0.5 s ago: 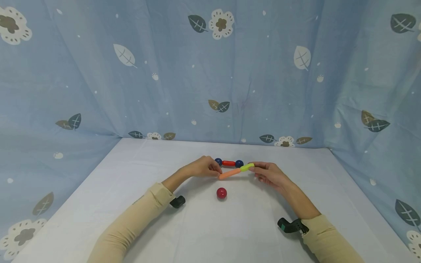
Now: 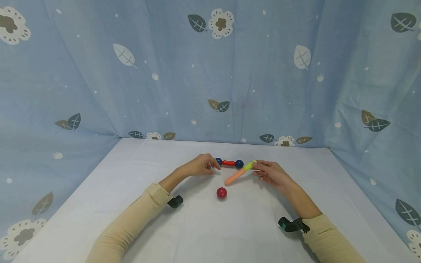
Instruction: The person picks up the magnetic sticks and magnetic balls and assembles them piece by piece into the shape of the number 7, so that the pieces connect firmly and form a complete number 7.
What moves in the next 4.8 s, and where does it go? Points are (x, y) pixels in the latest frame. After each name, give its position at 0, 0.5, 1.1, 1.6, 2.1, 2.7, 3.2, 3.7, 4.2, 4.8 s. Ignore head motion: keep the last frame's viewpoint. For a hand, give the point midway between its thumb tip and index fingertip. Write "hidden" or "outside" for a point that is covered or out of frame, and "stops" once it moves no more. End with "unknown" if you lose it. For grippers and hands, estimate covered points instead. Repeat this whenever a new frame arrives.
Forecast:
joined orange and yellow magnetic sticks: (239, 173) (242, 179) (242, 182) (242, 184) (240, 184) (238, 185) stops
left hand: (215, 172) (215, 170) (215, 164) stops
right hand: (253, 165) (253, 167) (250, 168) (248, 169) (245, 170) (241, 173) (240, 175) stops

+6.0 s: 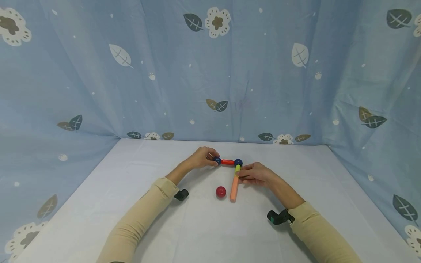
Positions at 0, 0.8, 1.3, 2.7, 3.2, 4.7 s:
left hand: (217, 162) (217, 162) (217, 163) (217, 162) (214, 162) (215, 187)
right hand: (237, 172) (237, 172) (237, 173) (239, 172) (240, 176) (234, 186)

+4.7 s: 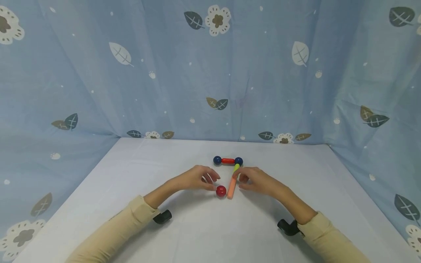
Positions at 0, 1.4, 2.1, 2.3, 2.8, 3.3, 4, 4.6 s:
left hand: (216, 186) (221, 196) (220, 198) (220, 199) (221, 201) stops

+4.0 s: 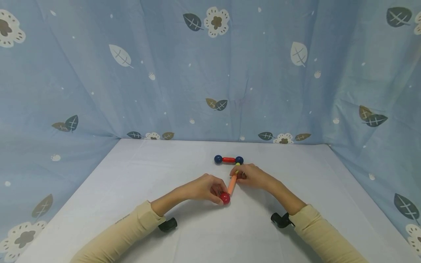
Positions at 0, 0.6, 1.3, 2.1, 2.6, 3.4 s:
right hand: (232, 181) (232, 181) (233, 180) (241, 174) (235, 174) (236, 173)

